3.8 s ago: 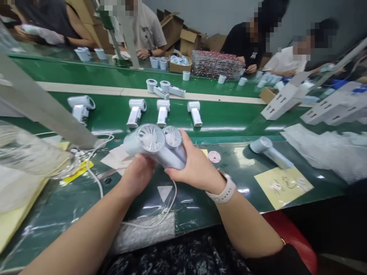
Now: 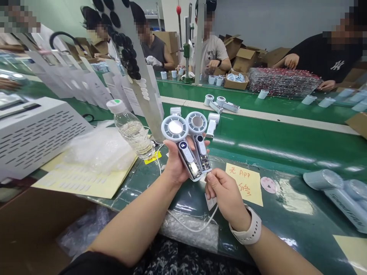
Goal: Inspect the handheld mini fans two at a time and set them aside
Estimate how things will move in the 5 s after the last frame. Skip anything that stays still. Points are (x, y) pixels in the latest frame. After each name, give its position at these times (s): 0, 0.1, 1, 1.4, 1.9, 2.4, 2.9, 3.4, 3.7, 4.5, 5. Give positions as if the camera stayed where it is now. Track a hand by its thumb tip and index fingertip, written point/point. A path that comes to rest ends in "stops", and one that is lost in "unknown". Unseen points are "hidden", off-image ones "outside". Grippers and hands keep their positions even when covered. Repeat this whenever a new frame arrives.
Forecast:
light blue mini fan: (181, 144) (186, 146) (202, 140) (199, 140) (201, 142) (200, 143) (200, 143) (201, 143) (203, 144) (216, 151) (209, 150)
light blue mini fan: (199, 139) (201, 139) (242, 149) (238, 150) (233, 152) (233, 154) (232, 153) (232, 153) (236, 153) (238, 157) (243, 160)
white charging cable: (195, 231) (193, 234) (198, 221) stops
left hand: (168, 139)/(193, 152) (172, 145)/(197, 154) (204, 145)/(209, 144) (209, 160)/(205, 142) (212, 160)/(209, 143) (210, 156)/(207, 144) (209, 155)/(206, 144) (210, 154)/(207, 143) (214, 155)/(205, 146) (216, 156)/(214, 145) (209, 148)/(216, 158)
right hand: (206, 170)/(208, 184) (209, 169)/(210, 184) (229, 164)/(230, 152) (230, 163)/(228, 156) (226, 164)/(225, 156) (229, 162)/(226, 159) (227, 162)/(226, 158) (228, 161)/(226, 158) (233, 158)/(231, 158) (245, 150)/(234, 149) (252, 154)/(240, 158)

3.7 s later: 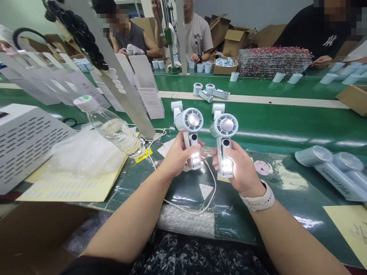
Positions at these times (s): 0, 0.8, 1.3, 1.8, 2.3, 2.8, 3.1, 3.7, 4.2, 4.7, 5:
light blue mini fan: (191, 135) (202, 141) (196, 141) (203, 140) (205, 141) (202, 138) (197, 168) (170, 149) (174, 134) (159, 150) (182, 138)
light blue mini fan: (225, 141) (224, 144) (231, 146) (232, 144) (231, 146) (229, 143) (222, 165) hidden (242, 140) hidden (268, 146)
left hand: (202, 146)/(193, 137) (201, 147)/(201, 136) (193, 139)/(204, 149) (204, 151)/(210, 133) (204, 149)/(210, 137) (207, 157)/(207, 138) (205, 158)/(215, 154) (195, 145)/(190, 135) (184, 130)/(185, 125) (200, 149)/(193, 141) (205, 154)/(205, 138)
right hand: (221, 146)/(220, 146) (233, 137)/(222, 138) (239, 140)/(228, 146) (243, 136)/(233, 132) (235, 137)/(226, 138) (224, 150)/(224, 138) (221, 168)/(219, 147) (272, 152)/(272, 143) (226, 148)/(233, 144) (247, 156)/(246, 147) (248, 155)/(245, 144)

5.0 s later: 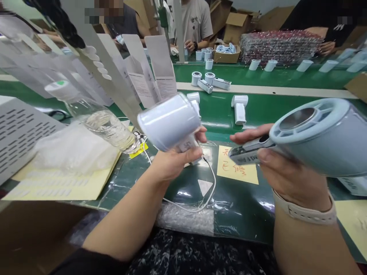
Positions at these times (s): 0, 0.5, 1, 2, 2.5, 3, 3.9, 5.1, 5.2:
light blue mini fan: (175, 130) (195, 138) (227, 132) hidden hidden hidden (303, 162) stops
light blue mini fan: (304, 141) (220, 145) (247, 129) hidden hidden hidden (327, 162) stops
light blue mini fan: (194, 102) (194, 102) (194, 102) (194, 102) (189, 120) (184, 141) (170, 124) (168, 129) (170, 130)
light blue mini fan: (240, 108) (240, 108) (240, 108) (219, 103) (212, 115) (203, 130) (186, 121) (183, 124) (185, 125)
white charging cable: (192, 210) (192, 210) (192, 210) (192, 210) (192, 210) (192, 210) (192, 210) (187, 226) (187, 226)
left hand: (204, 150)/(205, 132) (196, 137)/(202, 138) (201, 128)/(191, 113) (208, 158)/(210, 143) unknown
right hand: (256, 151)/(252, 138) (216, 139)/(225, 122) (228, 151)/(240, 119) (200, 108)/(207, 118) unknown

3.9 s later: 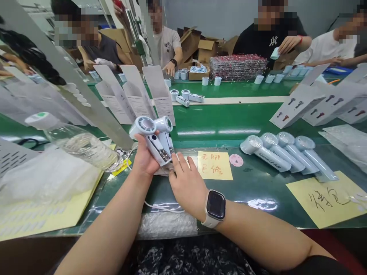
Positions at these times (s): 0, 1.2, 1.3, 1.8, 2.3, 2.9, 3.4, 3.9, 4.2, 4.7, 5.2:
light blue mini fan: (150, 139) (147, 144) (148, 145) (147, 147) (140, 147) (146, 149) (145, 149) (166, 161) (173, 168) (176, 166) (187, 171)
light blue mini fan: (165, 134) (160, 138) (161, 139) (159, 139) (157, 140) (156, 138) (162, 142) (186, 157) (193, 165) (192, 163) (200, 176)
white charging cable: (150, 205) (174, 228) (174, 228) (169, 237) (167, 227) (166, 231) (172, 224) stops
white wiping cloth: hidden hidden hidden hidden hidden hidden hidden (205, 148) (203, 157) (206, 147) (202, 153)
left hand: (133, 130)/(154, 134) (123, 132)/(154, 144) (123, 135)/(156, 144) (125, 143)/(158, 149) (115, 138)/(151, 148) (122, 150)/(158, 151) (119, 142)/(157, 152) (146, 151)/(180, 168) (158, 158)/(187, 177) (161, 153)/(186, 175) (182, 151)/(202, 170)
right hand: (170, 178)/(170, 169) (169, 178)/(171, 185) (165, 179)/(171, 185) (163, 170)/(168, 180) (169, 169)/(173, 180) (170, 162)/(174, 175) (171, 173)/(163, 166) (201, 139)/(200, 137) (194, 149)/(188, 138) (201, 134)/(193, 141) (195, 151)/(187, 134)

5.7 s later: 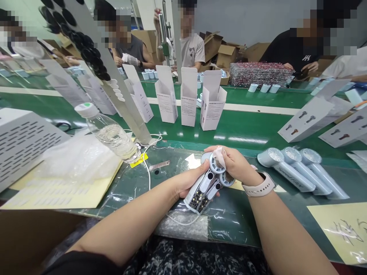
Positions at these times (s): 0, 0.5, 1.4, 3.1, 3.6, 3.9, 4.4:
light blue mini fan: (208, 177) (204, 173) (199, 169) hidden (183, 149) (186, 150) (186, 151)
light blue mini fan: (218, 186) (213, 177) (211, 169) hidden (192, 152) stops
white wiping cloth: (220, 157) (217, 160) (226, 160) hidden (214, 169) stops
clear plastic bottle: (111, 135) (111, 135) (111, 135) (168, 220) (231, 265) (239, 258) (234, 250)
left hand: (206, 156)/(222, 180) (204, 154)/(217, 170) (198, 154)/(210, 169) unknown
right hand: (215, 149)/(205, 154) (211, 157)/(205, 142) (238, 146)/(226, 144) (186, 186)/(179, 177) (240, 206)/(215, 222) (238, 205)/(215, 218) (233, 198)/(212, 211)

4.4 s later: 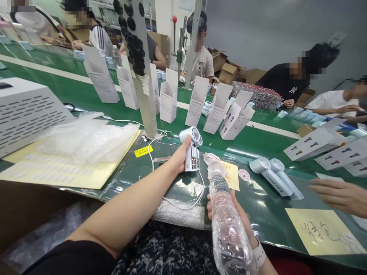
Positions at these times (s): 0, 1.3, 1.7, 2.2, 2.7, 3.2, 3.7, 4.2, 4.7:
light blue mini fan: (191, 148) hidden (192, 148) (198, 149) (208, 157) stops
light blue mini fan: (197, 150) hidden (206, 146) (213, 146) (221, 144) stops
white wiping cloth: (214, 165) hidden (216, 169) (218, 162) (218, 181) (220, 179) stops
clear plastic bottle: (228, 229) (131, 121) stops
left hand: (189, 134)/(197, 146) (173, 152)/(183, 143) (181, 134)/(201, 149) (187, 136)/(202, 159) (203, 154)/(215, 167) (205, 152)/(213, 168) (205, 151)/(215, 166) (207, 151)/(218, 163) (203, 150)/(217, 163)
right hand: (230, 189)/(211, 200) (170, 140)/(169, 131) (221, 165)/(220, 169) (225, 159)/(222, 161) (216, 162)/(223, 164) (217, 162)/(222, 165) (215, 163)/(219, 162) (215, 162)/(217, 159) (215, 161)/(216, 158)

